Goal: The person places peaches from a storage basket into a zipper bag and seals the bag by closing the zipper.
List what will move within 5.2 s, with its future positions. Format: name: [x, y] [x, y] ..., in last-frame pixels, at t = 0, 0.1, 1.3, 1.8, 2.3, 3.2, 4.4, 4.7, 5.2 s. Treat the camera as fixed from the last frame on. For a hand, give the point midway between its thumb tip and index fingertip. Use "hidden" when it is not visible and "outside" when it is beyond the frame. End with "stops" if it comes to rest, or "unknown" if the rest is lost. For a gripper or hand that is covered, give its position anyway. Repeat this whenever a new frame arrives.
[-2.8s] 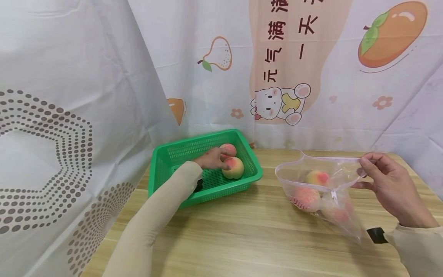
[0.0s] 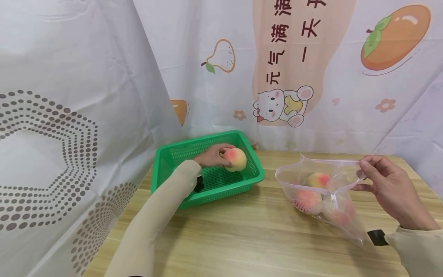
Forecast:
yellow peach with red blush: [235, 159] [236, 159] [239, 154] [242, 156] [245, 157] [253, 159] [271, 164] [276, 167] [281, 170]
left hand: [234, 158] [234, 157] [237, 153] [239, 155] [243, 155] [250, 157] [268, 162] [275, 165] [281, 168]

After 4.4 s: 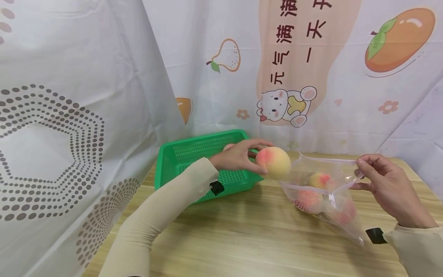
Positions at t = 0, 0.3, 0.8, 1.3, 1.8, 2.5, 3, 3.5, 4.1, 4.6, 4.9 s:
yellow peach with red blush: [273, 163] [279, 166] [284, 169] [291, 172] [296, 181] [297, 191] stops
left hand: [271, 161] [278, 164] [284, 167] [292, 170] [297, 170] [268, 154] [259, 151] [253, 150] [246, 147] [240, 146] [238, 146]

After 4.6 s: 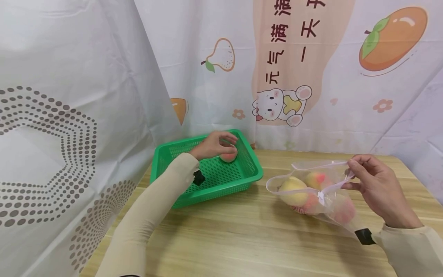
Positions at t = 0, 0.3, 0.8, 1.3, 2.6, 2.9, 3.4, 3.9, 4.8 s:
left hand: [236, 146] [234, 147] [231, 146] [228, 147] [223, 145] [223, 146] [226, 148] [228, 150] [226, 145]

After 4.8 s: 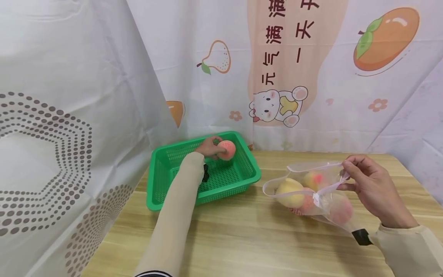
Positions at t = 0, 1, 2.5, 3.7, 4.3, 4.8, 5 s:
pink peach: [226, 150] [229, 143] [248, 156] [275, 179] [283, 184] [284, 181] [285, 179]
left hand: [223, 146] [226, 140] [246, 154] [273, 178] [283, 184] [285, 182] [288, 181]
right hand: [345, 167] [345, 169] [343, 169] [342, 170] [338, 171] [335, 171] [334, 171]

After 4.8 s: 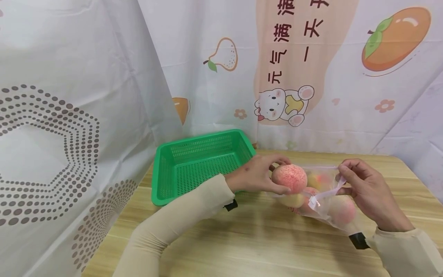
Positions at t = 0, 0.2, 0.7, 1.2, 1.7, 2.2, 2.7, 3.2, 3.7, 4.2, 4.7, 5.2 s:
pink peach: [289, 179] [291, 178] [299, 181] [308, 182] [312, 194] stops
clear zipper bag: [318, 195] [318, 195] [320, 195] [320, 195] [317, 195] [318, 196] [318, 196] [317, 195] [314, 195] [314, 194] [316, 185] [322, 172]
left hand: [291, 181] [293, 180] [293, 184] [296, 184] [288, 176] [286, 176] [289, 180] [288, 175] [287, 173] [286, 170] [283, 161] [276, 143]
right hand: [341, 171] [340, 171] [342, 170] [343, 170] [345, 170] [346, 171] [346, 172] [350, 181] [329, 217] [327, 214] [355, 199] [390, 168]

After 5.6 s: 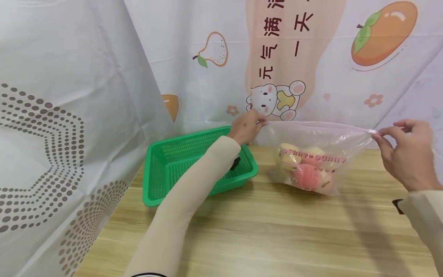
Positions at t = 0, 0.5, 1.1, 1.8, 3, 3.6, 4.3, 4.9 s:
clear zipper bag: [314, 155] [311, 143] [309, 164] [306, 182] [307, 177] [304, 174] stops
left hand: [268, 123] [272, 116] [267, 157] [253, 190] [313, 195] [338, 201] stops
right hand: [381, 134] [375, 129] [368, 176] [362, 214] [357, 213] [353, 208] [351, 209] [351, 213]

